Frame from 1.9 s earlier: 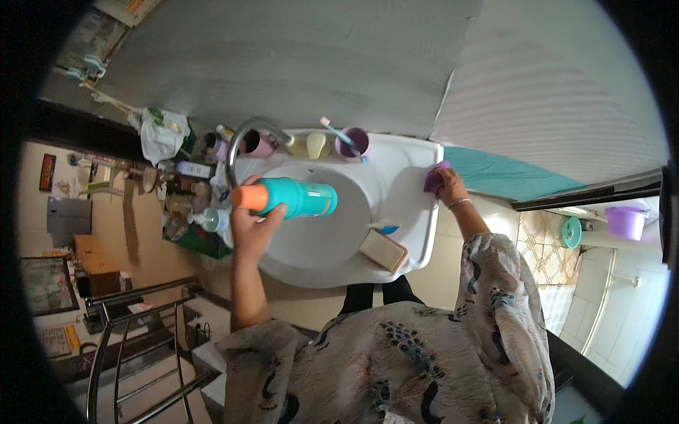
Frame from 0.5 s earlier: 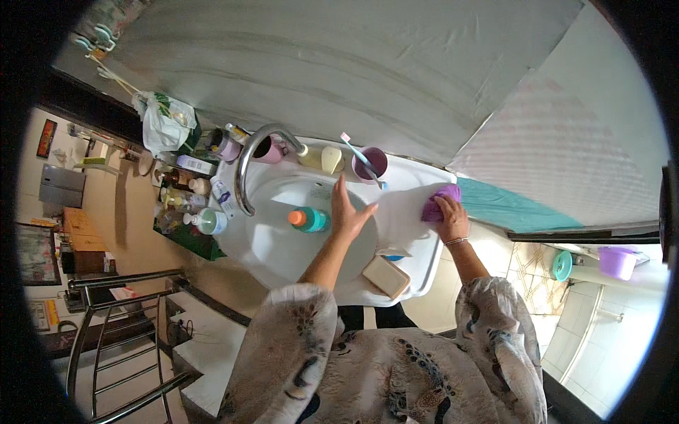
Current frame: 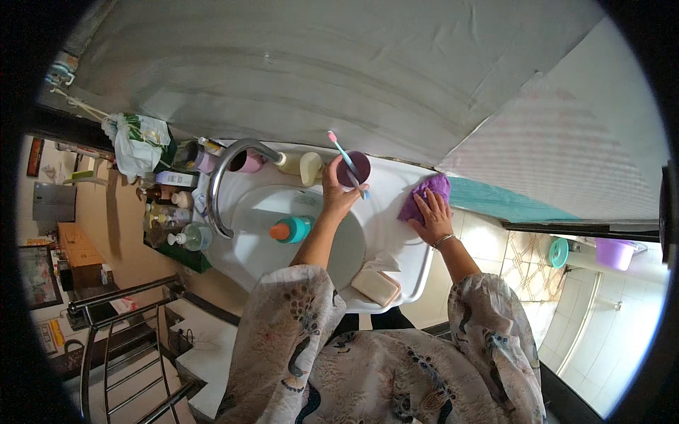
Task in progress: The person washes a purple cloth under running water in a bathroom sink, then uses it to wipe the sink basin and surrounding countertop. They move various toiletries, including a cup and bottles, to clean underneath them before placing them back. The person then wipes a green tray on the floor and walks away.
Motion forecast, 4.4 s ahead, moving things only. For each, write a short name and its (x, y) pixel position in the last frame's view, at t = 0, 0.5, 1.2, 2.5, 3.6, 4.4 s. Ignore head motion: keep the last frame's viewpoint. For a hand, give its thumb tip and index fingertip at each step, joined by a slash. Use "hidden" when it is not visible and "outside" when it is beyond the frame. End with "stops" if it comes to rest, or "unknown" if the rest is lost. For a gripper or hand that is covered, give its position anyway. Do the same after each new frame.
purple cloth: (425, 198) (425, 195) (425, 196) (342, 158) (378, 211) (330, 191)
lilac plastic cup: (353, 170) (353, 170) (353, 170) (315, 219) (315, 229) (300, 246)
blue toothbrush: (356, 183) (353, 179) (342, 159) (289, 206) (290, 219) (274, 236)
left hand: (367, 187)/(339, 156) (366, 188)/(336, 152) (359, 176)/(337, 151) (329, 240)/(296, 206) (331, 244)/(295, 213) (318, 261)/(281, 228)
right hand: (412, 223)/(416, 195) (412, 221)/(416, 192) (412, 221)/(416, 191) (339, 173)/(328, 158) (383, 220)/(371, 209) (340, 205)/(327, 198)

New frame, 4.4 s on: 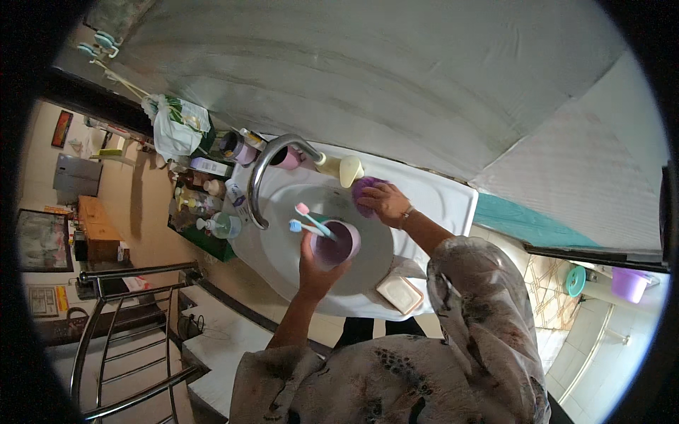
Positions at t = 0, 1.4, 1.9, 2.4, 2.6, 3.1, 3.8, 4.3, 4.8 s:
teal bottle with orange cap: (322, 229) (322, 229) (322, 229) (322, 229) (325, 231) (398, 228) (430, 182) stops
purple cloth: (366, 195) (454, 204) (450, 239) (444, 232) (446, 235) (445, 237) (444, 236) (446, 251) (479, 274)
lilac plastic cup: (335, 243) (387, 175) stops
blue toothbrush: (312, 230) (375, 162) stops
white tube with blue cap: (408, 268) (408, 268) (408, 268) (408, 268) (408, 268) (408, 268) (408, 268) (408, 268) (453, 215)
left hand: (349, 260)/(317, 225) (397, 193)/(365, 165) (369, 244)/(351, 221) (335, 241)/(303, 228) (334, 225)/(307, 211) (398, 229)/(385, 189) (426, 193)/(403, 157) (389, 276)/(396, 250) (443, 217)/(440, 209)
right hand: (374, 210)/(362, 202) (452, 221)/(450, 200) (451, 248)/(447, 234) (444, 247)/(434, 233) (449, 253)/(439, 237) (441, 253)/(436, 237) (441, 255)/(435, 237) (449, 266)/(442, 251) (483, 285)/(485, 269)

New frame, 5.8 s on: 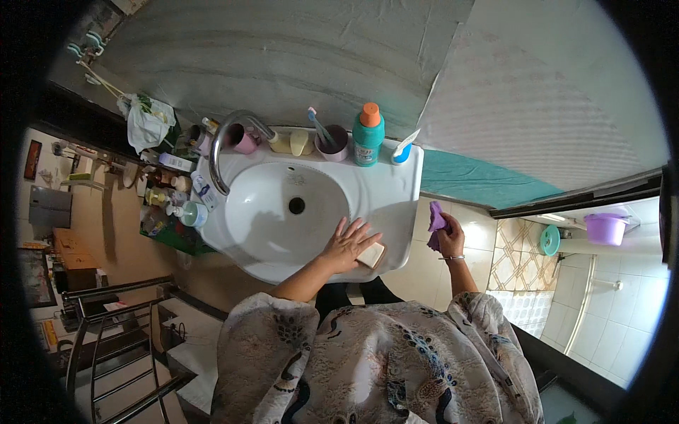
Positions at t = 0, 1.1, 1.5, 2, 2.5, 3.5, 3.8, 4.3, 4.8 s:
purple cloth: (436, 225) (407, 217) (373, 219) (349, 261) (324, 265) (332, 263) stops
beige rectangular box: (368, 253) (384, 187) stops
clear green pump bottle: (191, 214) (191, 214) (191, 214) (191, 214) (191, 214) (192, 190) (206, 166) stops
white and purple toothpaste tube: (205, 191) (205, 191) (205, 191) (205, 191) (205, 191) (205, 191) (205, 191) (205, 191) (208, 209)
left hand: (357, 264)/(379, 234) (296, 245)/(286, 228) (278, 279)/(270, 261) (253, 281)/(242, 264) (230, 258)/(217, 243) (204, 186)/(202, 178) (216, 162)/(214, 154) (209, 183)/(208, 173) (212, 199)/(212, 190)
right hand: (443, 231)/(442, 214) (409, 235)/(406, 219) (361, 234)/(358, 215) (342, 274)/(337, 260) (320, 280)/(311, 267) (322, 277)/(325, 256) (320, 276)/(324, 258) stops

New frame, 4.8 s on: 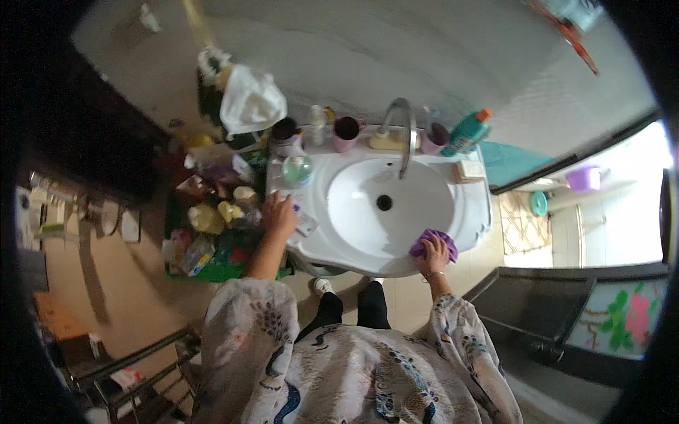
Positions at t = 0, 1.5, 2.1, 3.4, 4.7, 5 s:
purple cloth: (435, 246) (467, 209) (482, 211) (464, 209) (409, 260) (337, 248)
white and purple toothpaste tube: (301, 219) (389, 203) (449, 186) (441, 131) stops
left hand: (292, 210)/(289, 199) (375, 209)/(373, 208) (432, 186)/(434, 187) (379, 204)/(382, 210) (327, 243)/(326, 233) (300, 256)/(296, 245)
right hand: (423, 257)/(424, 241) (469, 210)/(471, 201) (461, 203)/(457, 203) (459, 224)/(461, 206) (405, 273)/(400, 260) (337, 259)/(326, 246)

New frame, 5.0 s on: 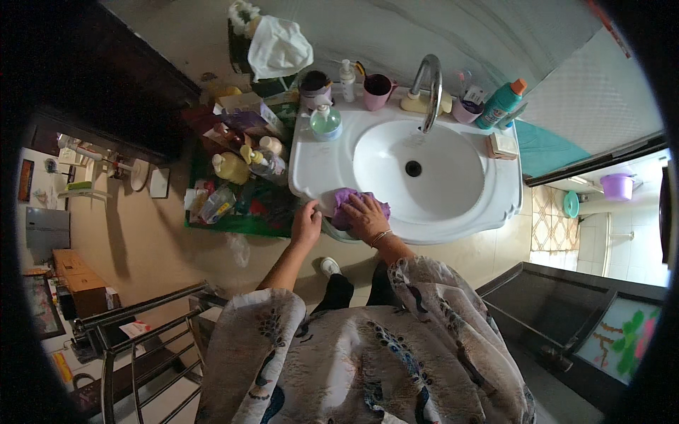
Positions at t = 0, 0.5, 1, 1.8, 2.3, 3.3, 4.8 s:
purple cloth: (358, 208) (375, 136) (368, 189) (363, 201) (366, 178) (348, 183) (342, 188)
left hand: (319, 213)/(316, 201) (307, 235)/(305, 224) (348, 191)/(341, 177) (343, 177)/(350, 167) (343, 193)/(335, 186) (334, 172)/(325, 165) (221, 224)/(210, 210)
right hand: (356, 220)/(346, 204) (373, 146)/(377, 128) (379, 177)/(370, 173) (386, 181)/(370, 185) (396, 161)/(386, 160) (390, 166)/(390, 155) (334, 211)/(340, 187)

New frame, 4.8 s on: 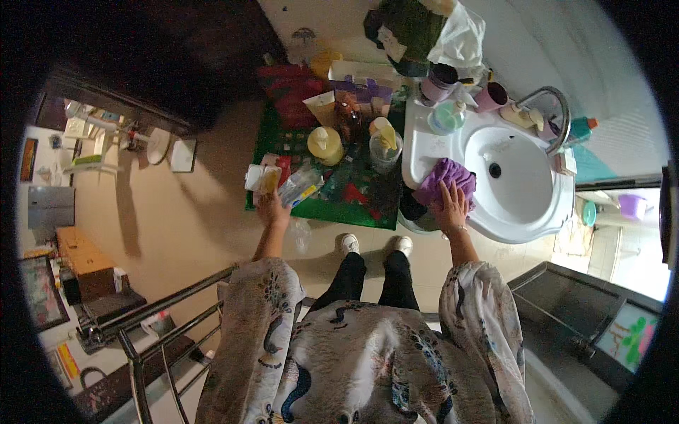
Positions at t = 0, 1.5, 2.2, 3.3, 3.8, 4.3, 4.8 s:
purple cloth: (446, 183) (466, 209) (450, 227) (438, 186) (427, 193) (397, 196) (387, 219)
clear plastic container: (300, 185) (277, 136) stops
dark mesh scrunchie: (380, 195) (380, 195) (380, 195) (350, 195) (310, 171) stops
left hand: (287, 205)/(275, 189) (315, 221)/(308, 216) (436, 202)/(438, 205) (349, 213)/(344, 209) (360, 210)/(363, 199) (349, 209)/(354, 195) (351, 203)/(355, 197)
right hand: (434, 205)/(443, 182) (465, 219)/(464, 213) (467, 229)/(460, 220) (435, 212)/(443, 185) (439, 210)/(440, 198) (401, 215)/(401, 197) (386, 236)/(389, 228)

